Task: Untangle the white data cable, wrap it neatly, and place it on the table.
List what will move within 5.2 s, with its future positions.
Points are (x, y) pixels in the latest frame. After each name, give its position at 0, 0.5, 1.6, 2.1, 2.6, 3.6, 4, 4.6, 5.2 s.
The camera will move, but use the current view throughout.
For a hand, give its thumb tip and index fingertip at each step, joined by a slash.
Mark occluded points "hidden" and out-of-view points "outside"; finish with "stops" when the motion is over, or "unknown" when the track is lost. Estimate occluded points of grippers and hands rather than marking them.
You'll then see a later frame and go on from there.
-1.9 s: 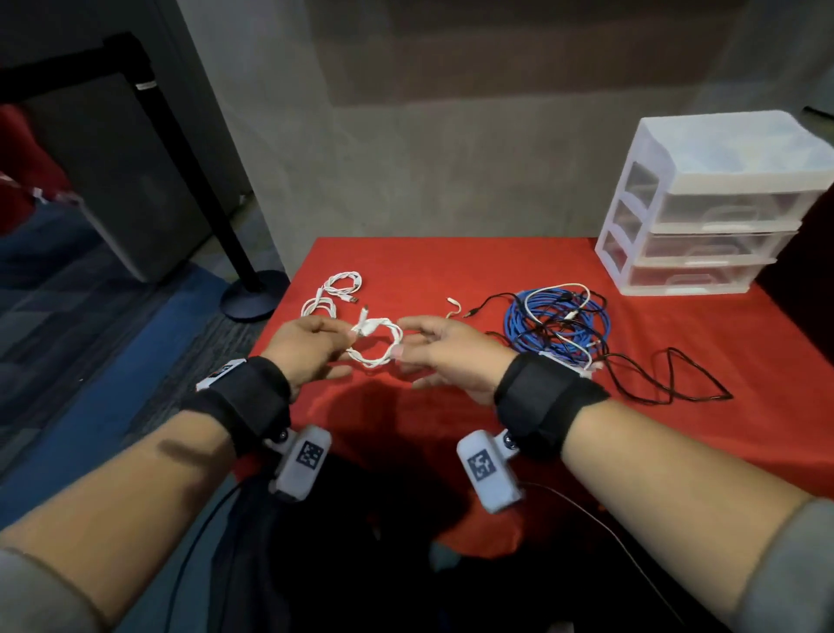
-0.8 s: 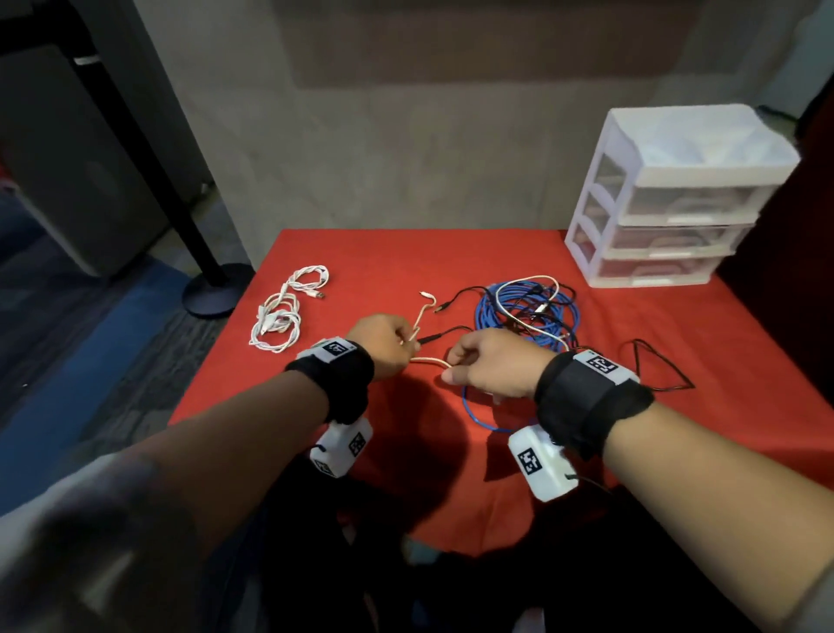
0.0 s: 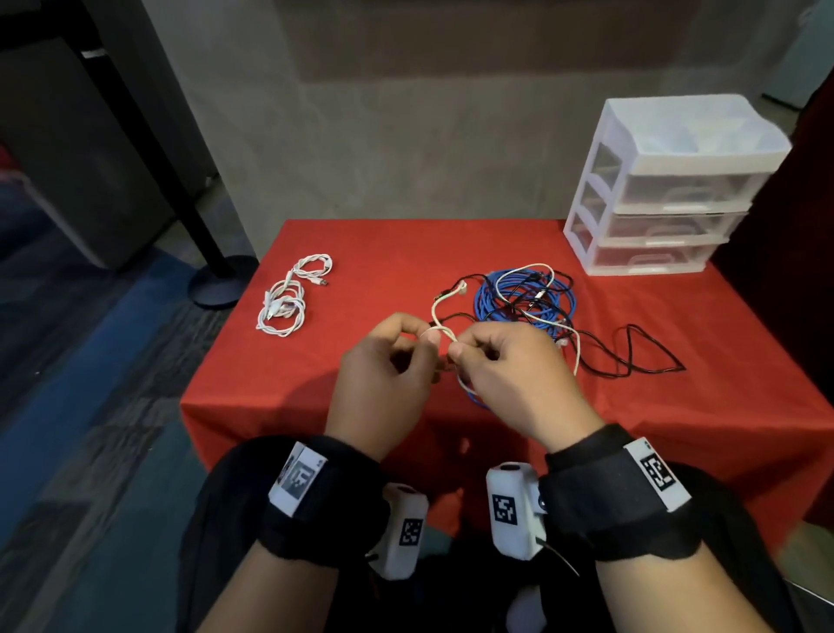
off-white data cable: (446, 332) (435, 362) (526, 411) (430, 340) (437, 325) (460, 362) (468, 363) (453, 361) (464, 387)
left hand: (437, 334)/(436, 344) (394, 341)/(399, 349) (470, 357)/(497, 346) (336, 290)/(342, 329) (370, 283)/(391, 294) (448, 338)/(455, 373) (444, 357)/(459, 365) (430, 356)/(435, 351) (448, 350)/(457, 372)
right hand: (452, 343)/(468, 366) (461, 346)/(444, 350) (465, 385)/(469, 407) (477, 385)/(485, 407) (467, 361)/(485, 387) (461, 363)/(471, 362) (474, 343)/(484, 347) (459, 351)/(463, 357) (471, 340)/(470, 350)

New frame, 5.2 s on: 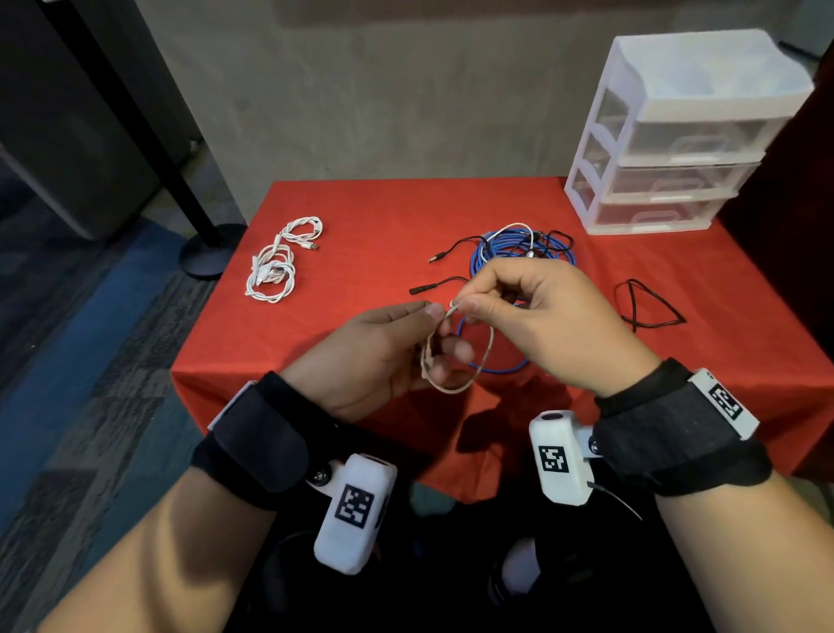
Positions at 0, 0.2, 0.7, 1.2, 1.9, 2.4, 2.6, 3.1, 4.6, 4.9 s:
off-white data cable: (456, 346) (455, 336) (426, 304) (420, 320) (430, 334) (410, 275) (454, 315) (365, 263) (379, 261) (349, 249)
left hand: (440, 309)/(450, 331) (441, 306)/(451, 329) (402, 273)/(416, 285) (406, 275)/(421, 289) (415, 294)/(421, 326) (406, 257)/(417, 275) (446, 300)/(444, 335) (345, 214)/(344, 248) (340, 218)/(365, 239) (307, 210)/(328, 232)
right hand: (464, 299)/(464, 309) (470, 288)/(470, 298) (471, 288)/(474, 310) (447, 364)/(432, 358) (476, 272)/(490, 285) (449, 343)/(449, 351) (456, 328)/(474, 320) (507, 313)/(512, 311) (430, 373)/(433, 368) (478, 404)/(472, 420)

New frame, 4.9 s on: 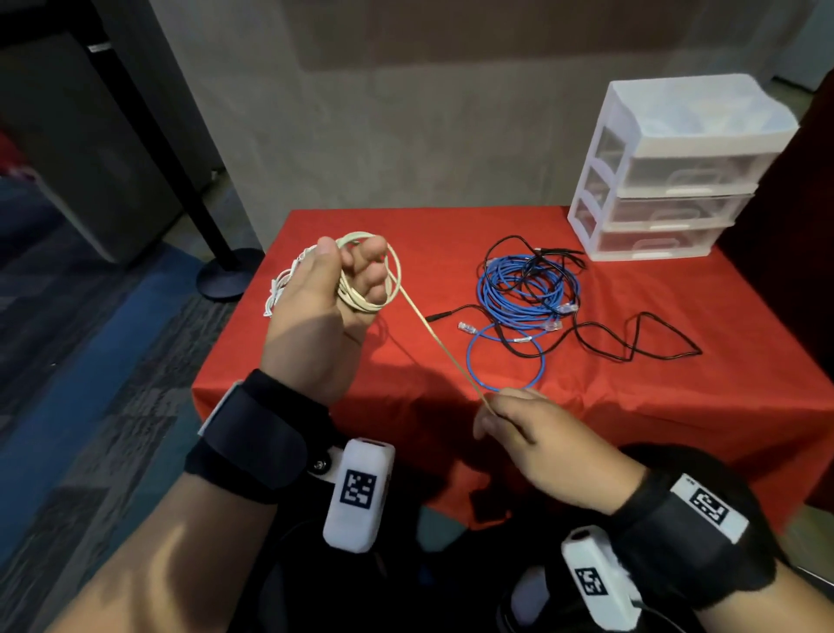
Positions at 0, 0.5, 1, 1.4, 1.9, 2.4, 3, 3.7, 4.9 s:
off-white data cable: (366, 274) (382, 281) (477, 335) (452, 342) (466, 338) (462, 338) (452, 342) (455, 310) (456, 307)
left hand: (329, 238)/(348, 258) (345, 247)/(369, 266) (458, 317)/(475, 360) (424, 310)/(433, 332) (437, 301)/(457, 330) (435, 305)/(452, 329) (430, 309)/(441, 330) (427, 284)/(445, 311) (430, 272)/(455, 292)
right hand: (485, 421)/(479, 437) (487, 443)/(477, 440) (510, 272)/(502, 284) (486, 358)/(487, 363) (497, 280)/(495, 281) (489, 269)/(477, 290) (486, 287)/(480, 308) (450, 351)/(445, 338) (480, 305)/(471, 297)

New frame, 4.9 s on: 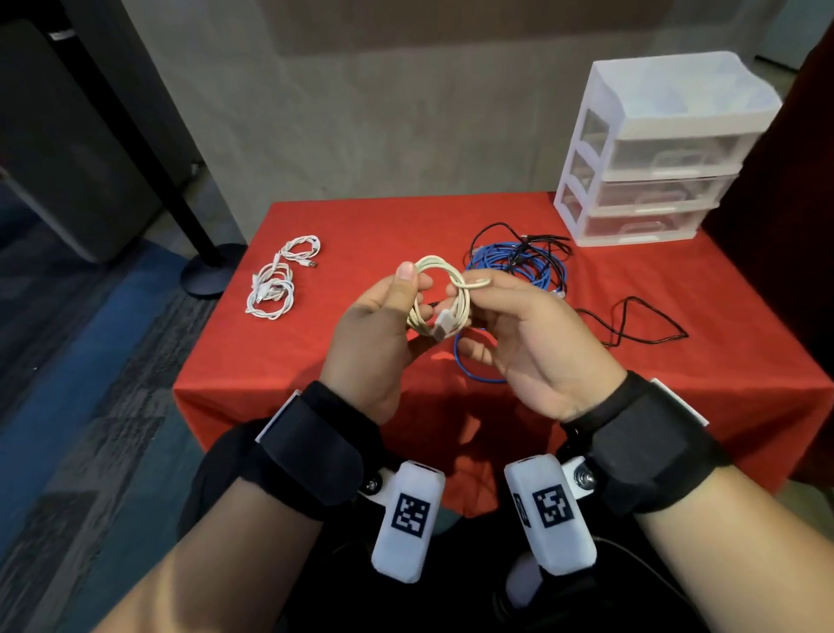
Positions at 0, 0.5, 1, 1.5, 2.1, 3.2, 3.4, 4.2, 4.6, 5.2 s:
off-white data cable: (438, 298) (440, 281) (456, 279) (467, 278) (475, 301) (463, 327) (468, 331) (458, 331) stops
left hand: (410, 263)/(437, 283) (412, 248)/(439, 266) (461, 271)/(459, 268) (436, 302)/(438, 292) (420, 308)/(429, 299) (429, 314)/(436, 306) (436, 316)/(445, 315) (437, 307)/(438, 298) (420, 300)/(437, 289) (421, 302)/(437, 303)
right hand: (463, 295)/(453, 287) (444, 321)/(442, 306) (466, 302)/(466, 304) (477, 296)/(460, 275) (484, 265)/(471, 280) (461, 293)/(456, 298) (461, 288)/(467, 298) (467, 301)/(453, 300) (458, 305)/(446, 284) (461, 295)/(458, 296)

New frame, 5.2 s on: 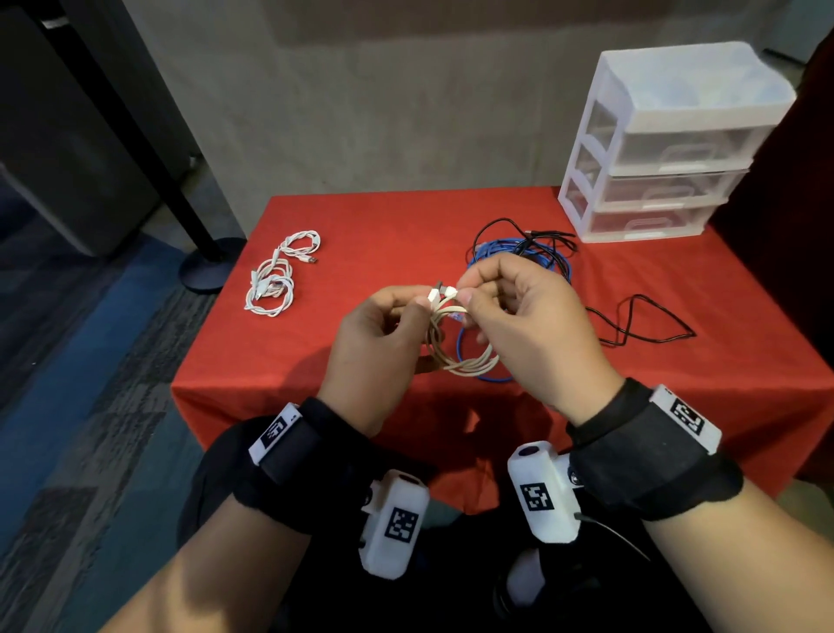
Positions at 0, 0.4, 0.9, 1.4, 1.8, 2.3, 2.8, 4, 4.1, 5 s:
off-white data cable: (460, 335) (450, 332) (447, 337) (447, 337) (431, 333) (447, 339) (442, 335) (434, 336) (431, 333) (416, 321)
left hand: (424, 301)/(441, 301) (415, 303)/(427, 302) (415, 310)/(444, 311) (422, 301)/(443, 316) (409, 286)/(410, 260) (417, 301)/(421, 284) (422, 292)/(438, 292) (411, 292)/(416, 296) (404, 286)/(413, 288) (401, 281)/(409, 281)
right hand: (466, 294)/(463, 295) (460, 288)/(452, 294) (451, 285)/(449, 300) (446, 275)/(446, 299) (439, 288)/(423, 276) (439, 298)/(435, 295) (446, 288)/(437, 288) (429, 296)/(435, 307) (428, 294)/(432, 307) (461, 287)/(440, 293)

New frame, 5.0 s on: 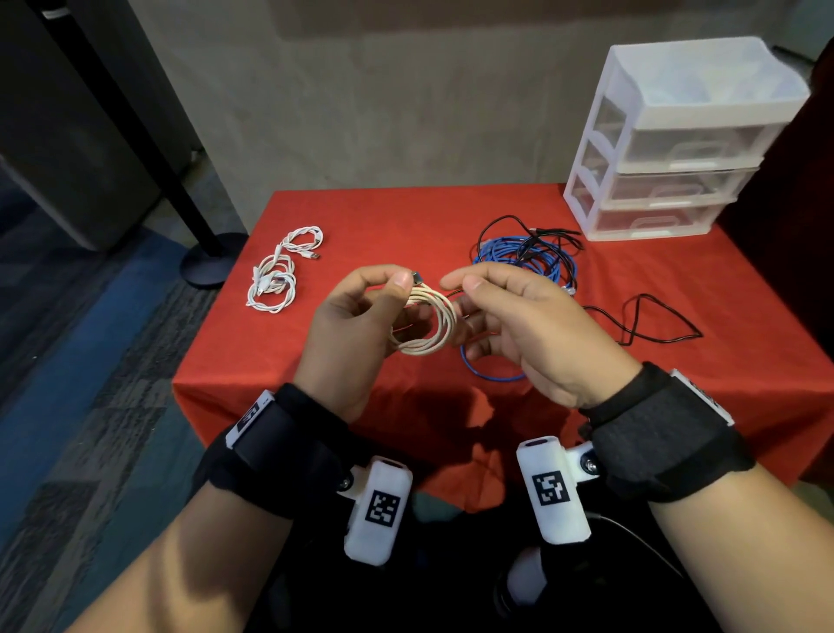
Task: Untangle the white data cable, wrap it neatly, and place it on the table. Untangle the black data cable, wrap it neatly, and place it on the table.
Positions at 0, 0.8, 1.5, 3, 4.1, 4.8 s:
off-white data cable: (424, 320) (425, 321) (262, 309) (256, 312) stops
black data cable: (607, 317) (607, 317) (607, 317) (587, 249) (499, 307) (482, 321)
left hand: (406, 278)/(414, 278) (408, 285)/(408, 266) (253, 312)/(246, 310) (452, 271)/(465, 288) (470, 292)/(471, 321) (474, 320)/(463, 319)
right hand: (467, 285)/(445, 290) (449, 304)/(438, 296) (474, 343)/(487, 348) (610, 248)/(604, 244) (477, 308)/(473, 279) (472, 286)/(482, 300)

